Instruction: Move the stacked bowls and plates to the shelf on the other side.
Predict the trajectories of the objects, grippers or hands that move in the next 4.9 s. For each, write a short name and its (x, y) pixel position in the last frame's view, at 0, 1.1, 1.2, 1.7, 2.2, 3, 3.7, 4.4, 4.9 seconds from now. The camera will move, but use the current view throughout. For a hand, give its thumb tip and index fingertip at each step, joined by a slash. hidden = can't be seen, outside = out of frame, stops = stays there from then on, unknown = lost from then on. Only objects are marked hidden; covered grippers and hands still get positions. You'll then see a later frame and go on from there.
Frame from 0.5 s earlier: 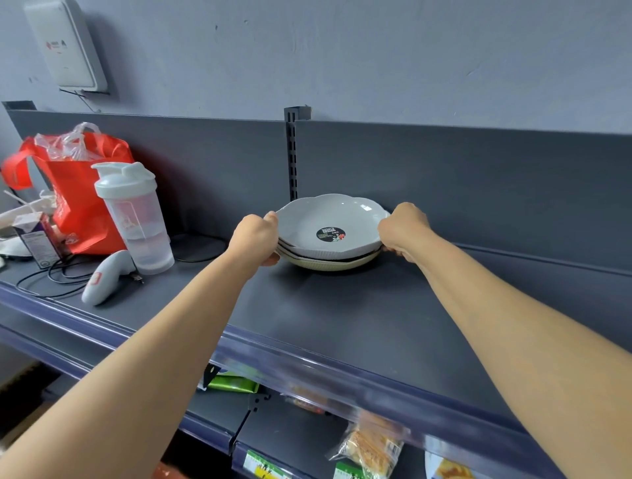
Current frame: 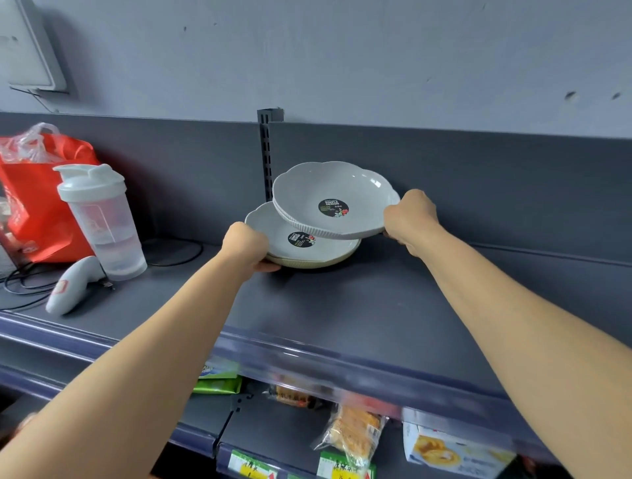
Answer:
gray scalloped plates: (335, 200) outside outside hidden hidden hidden hidden hidden hidden
gray and cream scalloped plate stack: (301, 242) outside outside hidden hidden hidden hidden hidden hidden
left hand: (257, 244)/(267, 239) outside outside unknown
right hand: (398, 216)/(395, 214) outside unknown

